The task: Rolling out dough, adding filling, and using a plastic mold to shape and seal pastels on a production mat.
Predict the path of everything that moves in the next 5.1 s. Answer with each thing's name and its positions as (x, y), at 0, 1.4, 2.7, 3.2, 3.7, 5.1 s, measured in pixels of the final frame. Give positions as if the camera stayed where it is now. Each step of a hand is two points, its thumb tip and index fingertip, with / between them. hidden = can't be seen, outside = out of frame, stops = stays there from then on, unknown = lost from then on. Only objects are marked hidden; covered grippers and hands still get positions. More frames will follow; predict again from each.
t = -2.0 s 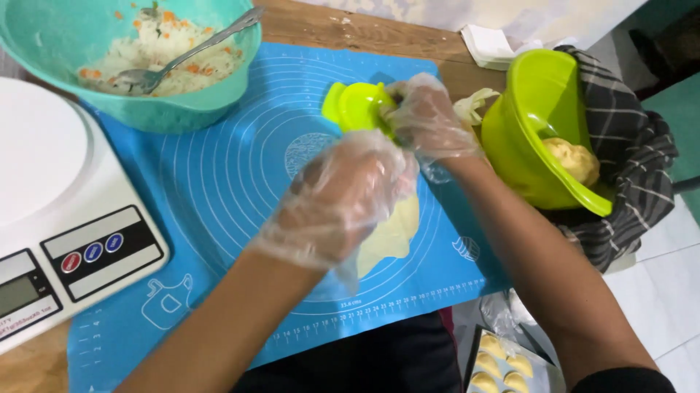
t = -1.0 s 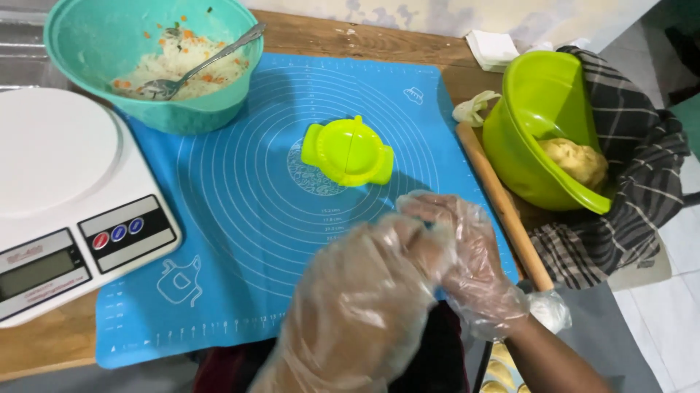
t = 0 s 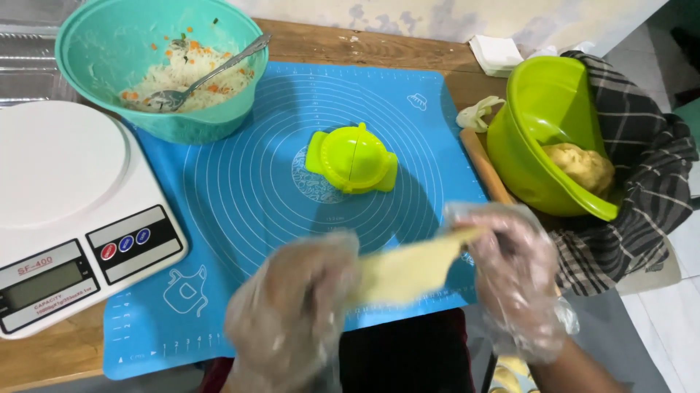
rolled dough sheet: (405, 271) (356, 159) (356, 169) stops
left hand: (356, 269)/(350, 258) (315, 105)/(311, 114) (313, 133)/(308, 129) (310, 127)/(303, 126) (306, 126)/(296, 127) (338, 150)/(331, 131)
right hand: (470, 238)/(460, 225) (387, 106)/(382, 112) (379, 120)/(380, 122) (380, 119)/(380, 121) (384, 105)/(376, 114) (379, 141)/(372, 131)

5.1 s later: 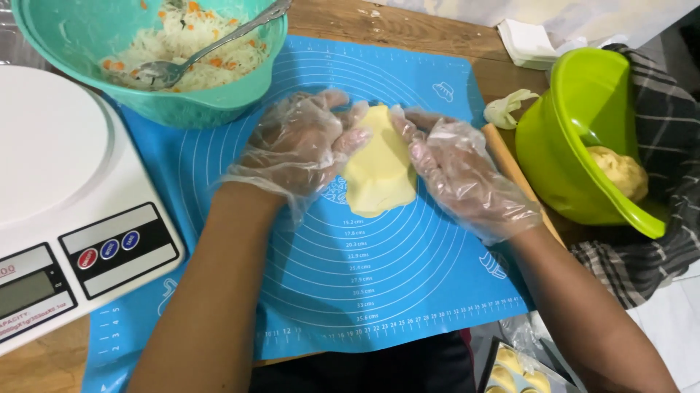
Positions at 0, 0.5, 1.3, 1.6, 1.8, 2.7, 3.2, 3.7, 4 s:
rolled dough sheet: (378, 162) (377, 156) (376, 156) (375, 155) (379, 159) (376, 164) (355, 168) (408, 180) (388, 180)
metal spoon: (210, 48) (210, 48) (210, 48) (210, 48) (210, 48) (196, 50) outside hidden hidden
left hand: (361, 139)/(351, 116) (351, 146)/(344, 109) (357, 175)/(342, 100) (358, 173)/(345, 102) (357, 180)/(353, 95) (358, 125)/(333, 113) (230, 98)/(240, 50) (354, 135)/(347, 130) (340, 121)/(329, 120)
right hand: (414, 134)/(401, 120) (426, 197)/(418, 136) (396, 228)/(379, 179) (391, 234)/(378, 180) (391, 222)/(376, 165) (218, 21)/(241, 35) outside outside outside

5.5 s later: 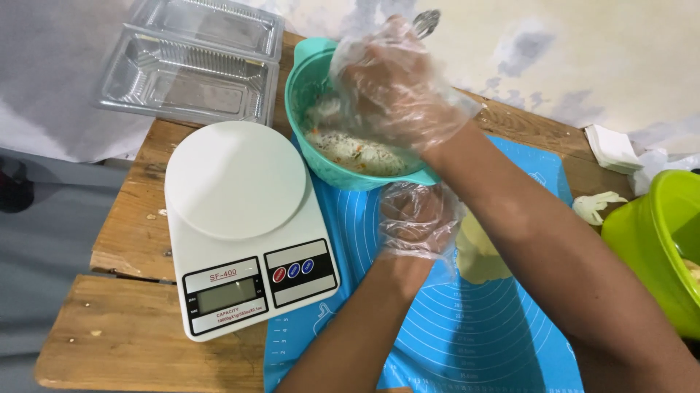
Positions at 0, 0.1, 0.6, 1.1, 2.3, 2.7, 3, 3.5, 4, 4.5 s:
rolled dough sheet: (481, 249) (481, 244) (485, 233) (482, 231) stops
metal spoon: (377, 71) (381, 68) (374, 84) (386, 88) (530, 184) (527, 192) (525, 191) (524, 191) (529, 187) (529, 188)
left hand: (442, 192)/(431, 189) (445, 190)/(436, 180) (463, 178)/(438, 188) (456, 177)/(434, 187) (445, 187)/(426, 161) (446, 191)/(434, 161) (445, 192)/(437, 158) (446, 195)/(440, 161) stops
right hand: (313, 114)/(342, 90) (320, 115)/(355, 77) (358, 113)/(390, 72) (385, 116)/(406, 74) (515, 195)/(535, 187) (507, 203)/(534, 202) (498, 204)/(544, 195) (506, 198)/(533, 183) (512, 203)/(545, 188) (513, 219)/(534, 196)

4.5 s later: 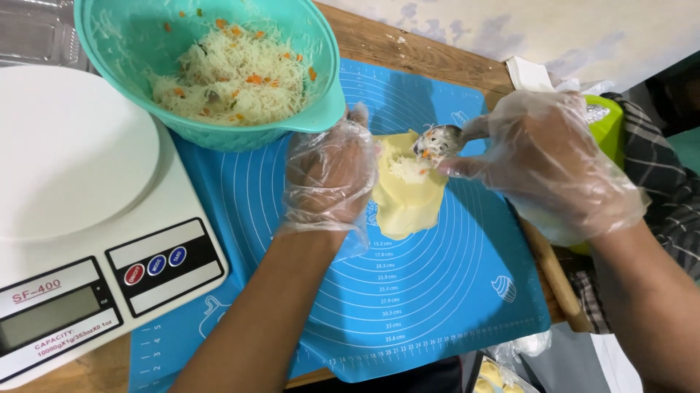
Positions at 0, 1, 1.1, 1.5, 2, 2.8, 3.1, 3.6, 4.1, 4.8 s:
rolled dough sheet: (409, 186) (415, 186) (417, 188) (420, 194) (432, 189) (419, 188) (419, 183) (418, 182) (412, 181) (409, 182)
metal spoon: (457, 135) (274, 72) (276, 70) (285, 85) stops
left hand: (370, 146)/(359, 115) (397, 160)/(379, 127) (395, 157)/(382, 129) (414, 147)/(414, 155) (415, 128)/(409, 121) (424, 97)/(417, 91) (407, 103)/(404, 82) (402, 103)/(394, 89) (397, 99)/(386, 84) (376, 126)/(375, 91)
right hand: (441, 173)/(464, 145) (330, 45)/(329, 20) (333, 47)/(334, 21) (400, 85)/(395, 51) (466, 173)/(452, 168) (440, 177)/(425, 156) (460, 185)/(448, 178) (448, 182)/(436, 181) (439, 190)/(429, 190) (440, 199)/(425, 188)

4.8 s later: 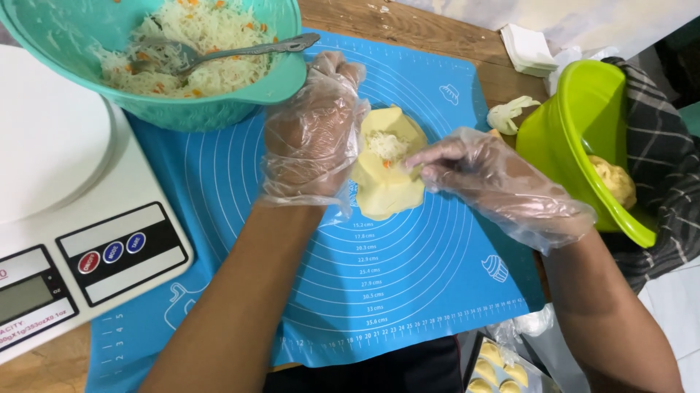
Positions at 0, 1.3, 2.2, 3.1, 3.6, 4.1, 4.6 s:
lime green plastic pastry mold: hidden hidden hidden hidden (432, 156) (409, 161) (415, 155)
rolled dough sheet: (389, 163) (386, 159) (393, 163) (410, 162) (414, 164) (405, 164) (429, 137)
left hand: (352, 102)/(350, 63) (359, 137)/(347, 110) (366, 131)/(357, 124) (381, 132)/(366, 121) (402, 138)/(379, 122) (412, 144)/(368, 109) (413, 115)/(390, 100)
right hand: (421, 181)/(405, 169) (448, 153)/(437, 132) (455, 154)/(440, 133) (455, 162)/(459, 151) (440, 155)/(442, 144) (413, 167)/(414, 138) (416, 174)/(432, 107)

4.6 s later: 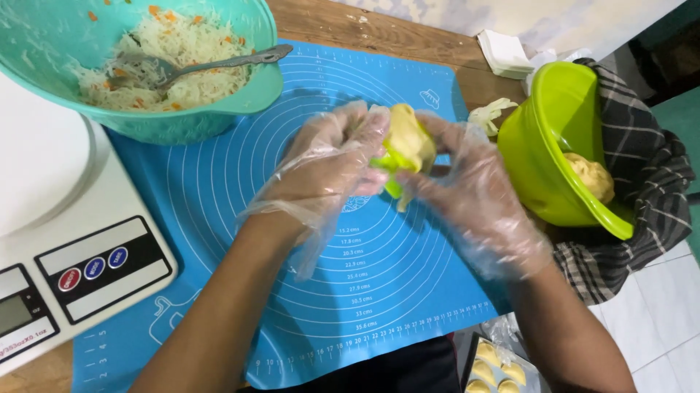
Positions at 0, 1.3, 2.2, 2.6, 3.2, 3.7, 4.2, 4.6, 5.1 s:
lime green plastic pastry mold: (394, 162) (417, 145) (412, 131) (415, 131) (365, 121) (374, 128) (373, 130) (382, 137) (387, 138)
rolled dough sheet: (407, 144) (417, 148) (411, 134) (412, 133) (357, 126) (373, 130) (366, 135) (382, 141) (377, 140)
left hand: (389, 123)/(369, 108) (413, 157)/(400, 135) (397, 119)/(404, 152) (381, 106)/(394, 136) (395, 157)/(371, 125) (394, 155)/(370, 133) (395, 167)/(365, 156) (393, 172)/(369, 169) (395, 165)/(366, 151)
right hand: (395, 180)/(409, 114) (437, 44)/(405, 102) (426, 43)/(412, 65) (428, 42)/(399, 82) (393, 31)/(365, 105) (399, 69)/(387, 89) (409, 69)/(375, 108) (423, 72)/(383, 112) (423, 61)/(383, 107)

